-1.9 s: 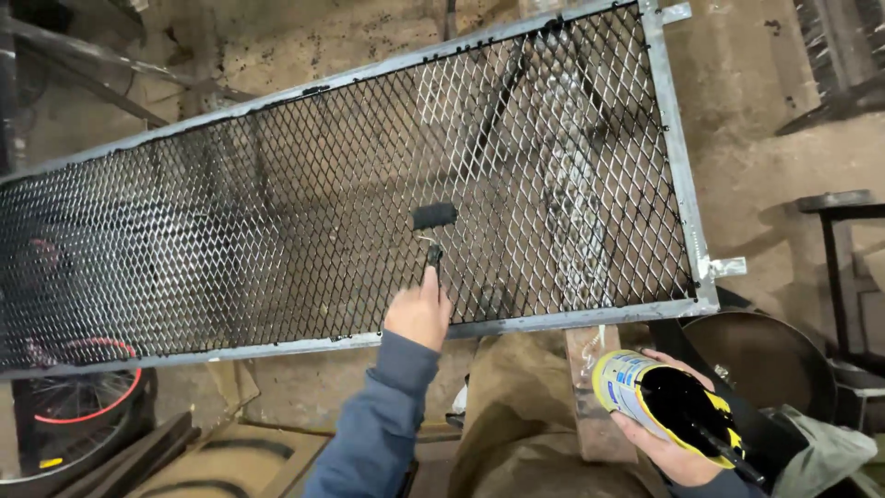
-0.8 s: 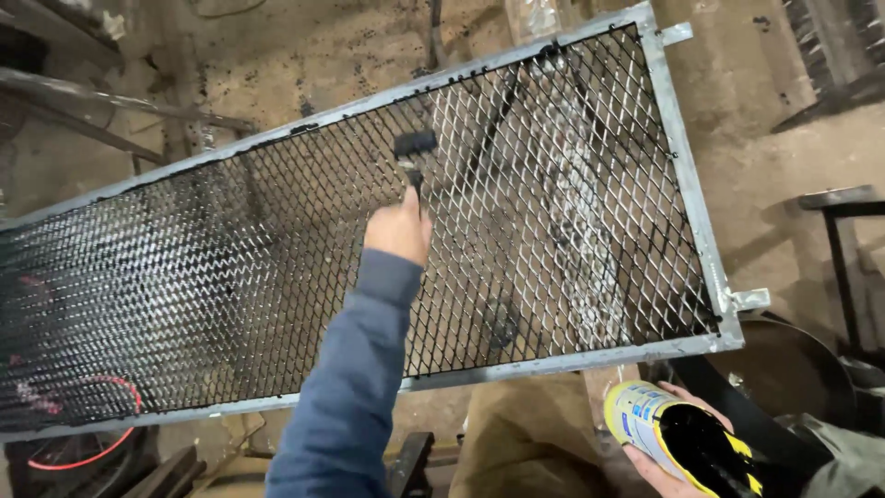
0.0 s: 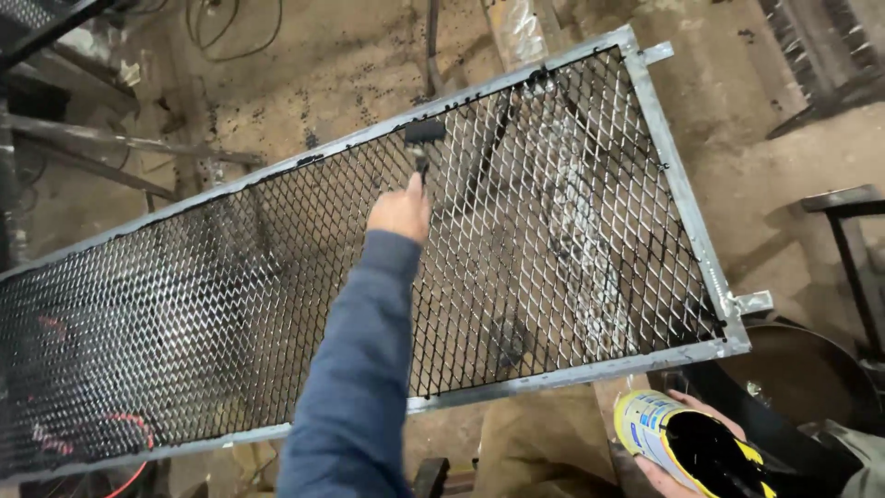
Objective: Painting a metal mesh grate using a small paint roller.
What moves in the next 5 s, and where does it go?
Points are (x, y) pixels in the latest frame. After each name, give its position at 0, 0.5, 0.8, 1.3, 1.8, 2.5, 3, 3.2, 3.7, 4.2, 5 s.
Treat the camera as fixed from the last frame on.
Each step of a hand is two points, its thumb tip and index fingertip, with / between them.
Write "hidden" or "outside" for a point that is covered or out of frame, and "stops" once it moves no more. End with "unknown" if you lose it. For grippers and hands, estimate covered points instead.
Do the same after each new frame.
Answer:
small black paint roller: (422, 144) (428, 146) (443, 171) (459, 210) (470, 224) (482, 263) (460, 273) (446, 233) (475, 314) (438, 141) (467, 189)
yellow can of black paint: (687, 444) (683, 429) (678, 426) (686, 434) (692, 431) (698, 434) (697, 436) (698, 437) (697, 432) (689, 458) (688, 455)
black-handled paintbrush: hidden hidden hidden (734, 471) (742, 470) (756, 475) (758, 477) (759, 479) (761, 471) outside outside
left hand: (425, 194)/(417, 183) (431, 196)/(422, 180) (455, 217)/(442, 204) (476, 256)/(458, 234) (487, 283)/(469, 256) (497, 323)/(483, 300) (467, 340)/(452, 309) (463, 285)/(446, 265) (479, 379)/(469, 351) (453, 186)/(439, 175) (482, 241)/(464, 217)
right hand: (643, 461)/(667, 413) (643, 451)/(667, 387) (635, 446)/(666, 385) (643, 452)/(672, 388) (645, 446)/(681, 384) (652, 443)/(685, 383) (650, 449)/(677, 383) (649, 449)/(674, 385) (652, 448)/(670, 381) (637, 466)/(671, 402) (637, 460)/(672, 404)

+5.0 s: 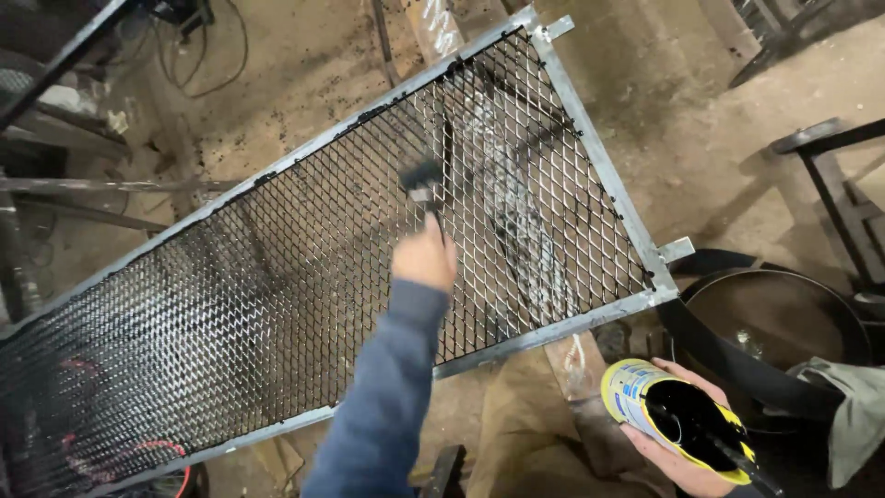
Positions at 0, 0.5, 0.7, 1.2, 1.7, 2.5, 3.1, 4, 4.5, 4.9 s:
small black paint roller: (425, 190) (405, 182) (449, 261) (449, 277) (466, 331) (424, 323) (442, 346) (595, 462) (616, 452) (623, 443)
yellow can of black paint: (673, 416) (691, 412) (694, 411) (704, 418) (691, 403) (617, 380) (579, 407) (620, 403) stops
black-handled paintbrush: (737, 457) (758, 449) (764, 446) (781, 455) (764, 437) (662, 416) (615, 435) (664, 440) (678, 446) (688, 450)
left hand: (448, 238)/(427, 218) (435, 230)/(419, 223) (473, 319)/(455, 296) (473, 330)/(455, 309) (491, 388)/(477, 370) (422, 381)/(410, 358) (412, 419)/(402, 398) outside/(535, 495) outside/(582, 466) outside/(595, 455)
right hand: (626, 429)/(652, 368) (641, 431)/(679, 362) (646, 428)/(682, 360) (655, 437)/(689, 367) (647, 427)/(674, 360) (576, 401)/(609, 346) (563, 431)/(582, 360) (666, 450)/(665, 436) (696, 469)/(703, 454) (704, 472)/(711, 457)

